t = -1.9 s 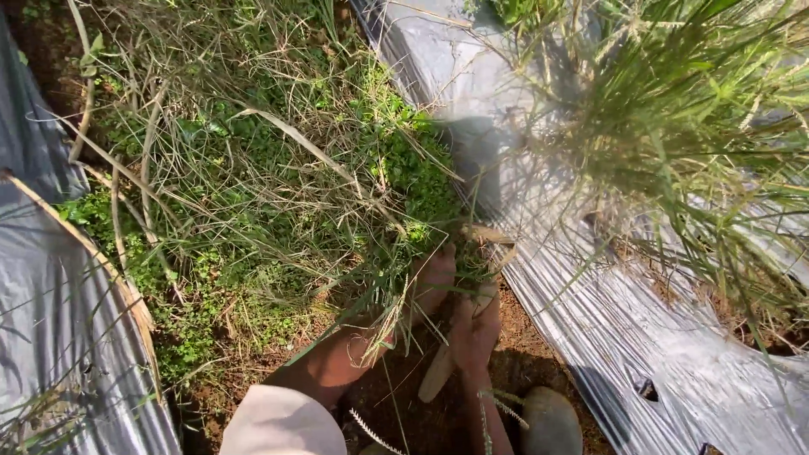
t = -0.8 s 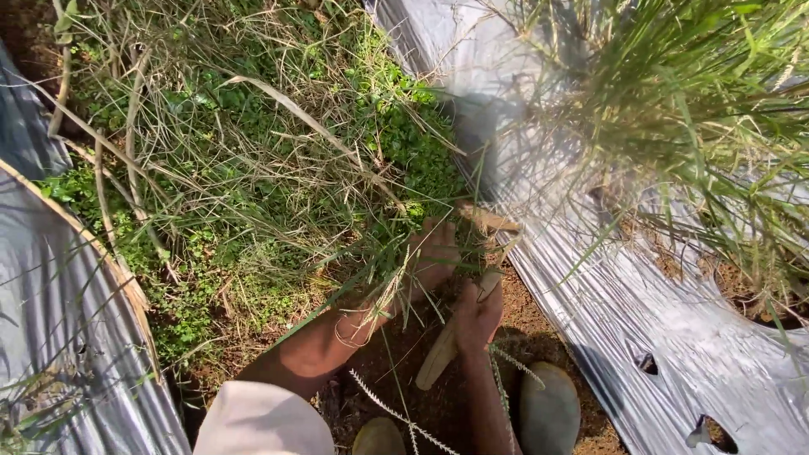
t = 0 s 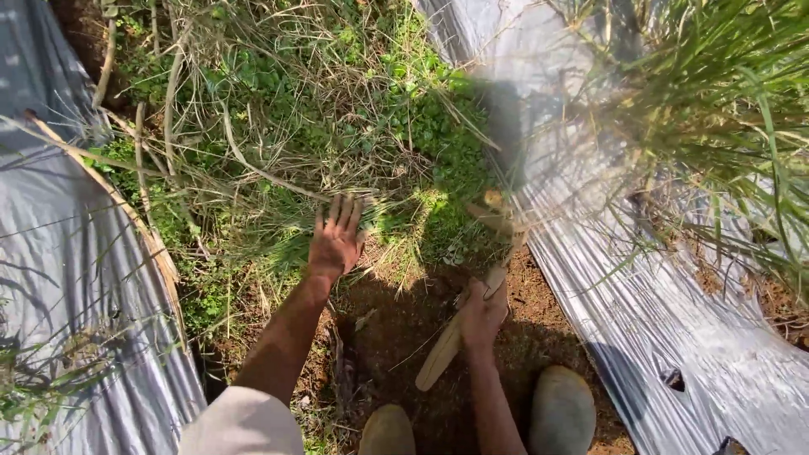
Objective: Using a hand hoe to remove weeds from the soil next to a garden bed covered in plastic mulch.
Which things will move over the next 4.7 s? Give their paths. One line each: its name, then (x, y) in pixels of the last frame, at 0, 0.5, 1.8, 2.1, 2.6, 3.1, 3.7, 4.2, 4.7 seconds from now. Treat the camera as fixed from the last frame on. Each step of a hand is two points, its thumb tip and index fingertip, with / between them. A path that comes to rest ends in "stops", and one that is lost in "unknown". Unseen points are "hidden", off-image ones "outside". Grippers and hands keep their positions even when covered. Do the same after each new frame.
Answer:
hand hoe with wooden handle: (480, 296) (488, 297) (487, 268) (497, 271) (492, 283) (496, 281) (484, 277) (482, 305) (519, 306)
bunch of long grass weeds: (293, 229) (309, 233) stops
left hand: (370, 230)/(362, 200) (426, 227)/(430, 194) (463, 234)/(455, 229) (460, 235)/(455, 230) (467, 247)/(460, 235) (462, 245)/(452, 231) (462, 245)/(453, 232) (452, 221)/(443, 217) (489, 232)/(468, 216)
right hand: (474, 284)/(473, 282) (485, 282)/(482, 278) (484, 250)/(492, 237) (489, 259)/(498, 251) (485, 272)/(488, 275) (486, 267)/(491, 267) (481, 267)/(485, 269) (480, 291)/(477, 291) (512, 288)/(504, 292)

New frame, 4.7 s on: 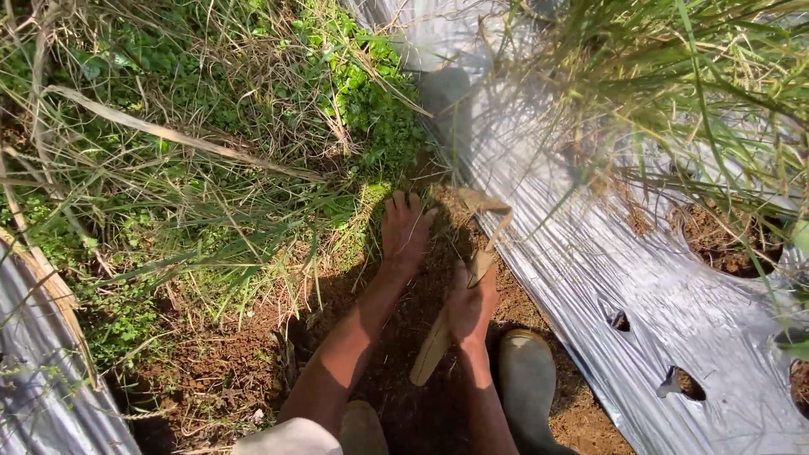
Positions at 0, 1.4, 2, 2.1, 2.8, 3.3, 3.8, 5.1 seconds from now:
hand hoe with wooden handle: (470, 281) (443, 267) (450, 271) (442, 274) (439, 293) (472, 293) (464, 290) (455, 282)
left hand: (434, 210)/(410, 196) (422, 215)/(412, 208) (416, 217)/(410, 216) (415, 220)/(409, 223) (406, 225)/(403, 211) (444, 215)/(435, 203) (448, 217)/(421, 203) (432, 220)/(422, 212)
right hand: (461, 264)/(454, 269) (433, 261)/(448, 251) (440, 260)/(444, 260) (439, 264)/(443, 265) (435, 277)/(428, 284) (465, 275)/(453, 292) (456, 269)/(447, 284) (450, 263)/(451, 271)

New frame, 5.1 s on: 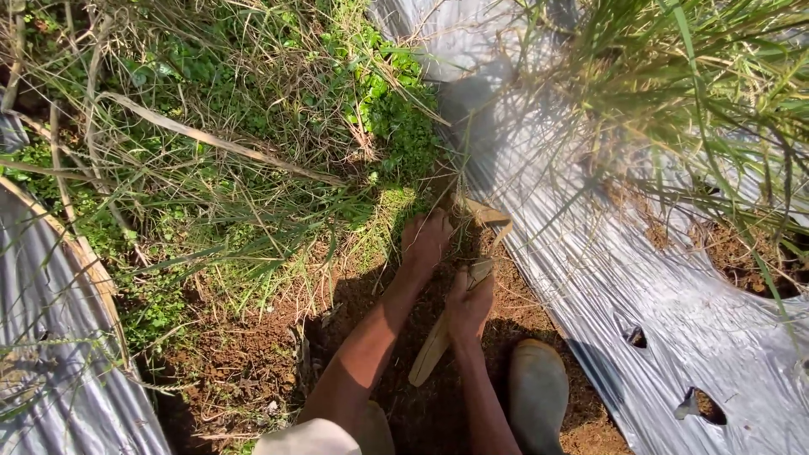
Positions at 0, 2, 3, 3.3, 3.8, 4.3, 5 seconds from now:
hand hoe with wooden handle: (468, 287) (434, 251) (453, 271) (461, 274) (449, 283) (437, 299) (451, 291)
left hand: (449, 226)/(439, 218) (391, 211)/(394, 233) (418, 231)/(409, 229) (422, 231)/(411, 230) (421, 237)/(412, 232) (419, 243)/(413, 237) (414, 250)/(412, 241)
right hand: (463, 268)/(465, 276) (433, 235)/(429, 237) (452, 256)/(444, 260) (458, 253)/(448, 264) (446, 266)/(435, 274) (436, 278)/(430, 285) (449, 273)/(443, 279)

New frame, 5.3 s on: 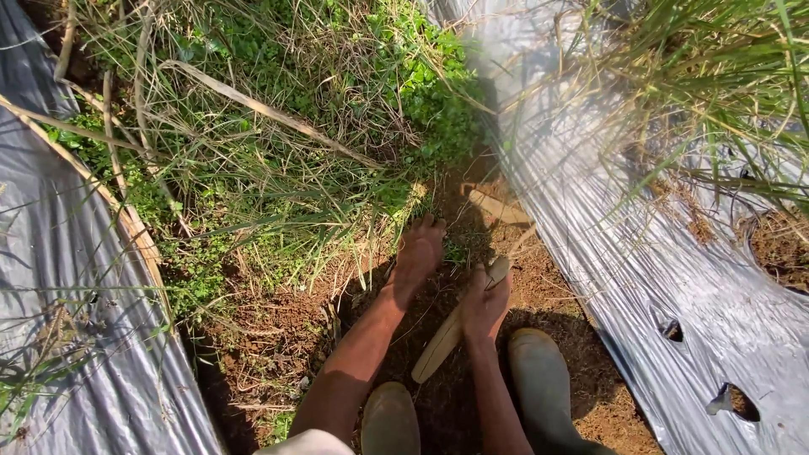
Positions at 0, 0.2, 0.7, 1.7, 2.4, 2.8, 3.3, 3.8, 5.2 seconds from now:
hand hoe with wooden handle: (483, 286) (494, 274) (488, 279) (439, 313) (478, 279) (460, 289) (485, 274) (478, 275) (459, 257)
left hand: (441, 236)/(440, 228) (442, 240)/(440, 232) (437, 243)/(436, 234) (453, 237)/(444, 214) (431, 246)/(428, 231) (440, 237)/(422, 212) (450, 234)/(442, 214) (453, 222)/(437, 207) (390, 243)/(384, 227)
right hand: (477, 268)/(477, 274) (483, 265)/(489, 266) (478, 267)/(483, 271) (440, 296)/(435, 300) (477, 259)/(473, 261) (460, 270)/(455, 274) (474, 259)/(476, 267) (470, 265)/(476, 267) (457, 240)/(452, 241)

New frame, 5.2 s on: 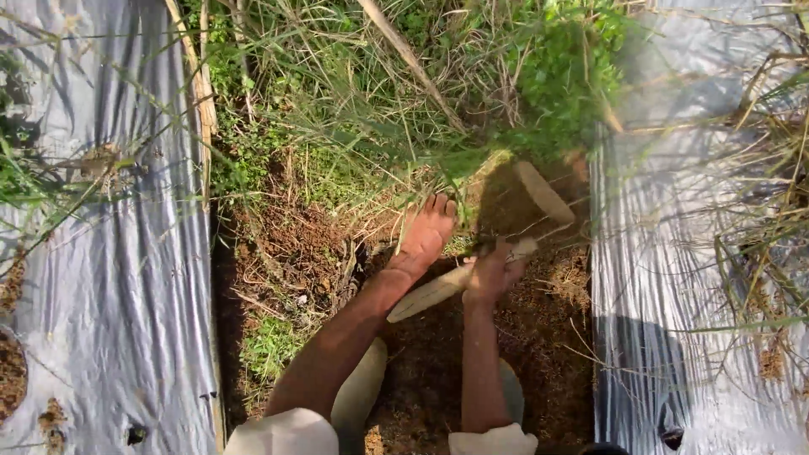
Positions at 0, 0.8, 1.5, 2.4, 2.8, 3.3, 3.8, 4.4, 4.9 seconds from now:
hand hoe with wooden handle: (492, 262) (459, 275) (424, 295) (353, 323) (415, 300) (471, 284) (473, 287) (457, 283) (448, 289)
left hand: (430, 212)/(433, 193) (449, 252)/(434, 207) (414, 255)/(411, 230) (282, 346)/(262, 311) (348, 319)/(331, 283) (384, 273)/(377, 266) (392, 302)/(385, 308) (397, 306)/(388, 312) (387, 316)/(388, 316)
right hand: (498, 243)/(493, 243) (467, 261)/(472, 269) (437, 279)/(471, 292) (334, 310)/(354, 287) (409, 290)/(420, 272) (457, 269)/(457, 265) (480, 261)/(477, 266) (460, 260)/(454, 264) (447, 267)/(442, 275)

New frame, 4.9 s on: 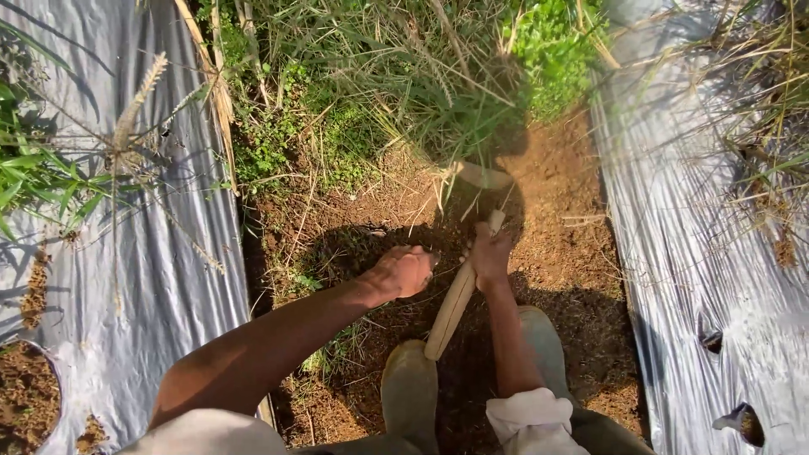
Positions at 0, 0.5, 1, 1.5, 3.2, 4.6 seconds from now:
hand hoe with wooden handle: (483, 246) (474, 261) (486, 260) (511, 257) (518, 232) (485, 223)
left hand: (436, 275)/(436, 276) (381, 268)/(407, 229) (438, 233)/(445, 203) (436, 211)/(446, 199) (502, 169)/(514, 149) (408, 138)/(420, 134)
right hand: (478, 225)/(474, 235) (470, 240)/(464, 249) (482, 238)/(475, 244) (508, 235)/(503, 240) (528, 207)/(523, 216) (482, 193)/(478, 206)

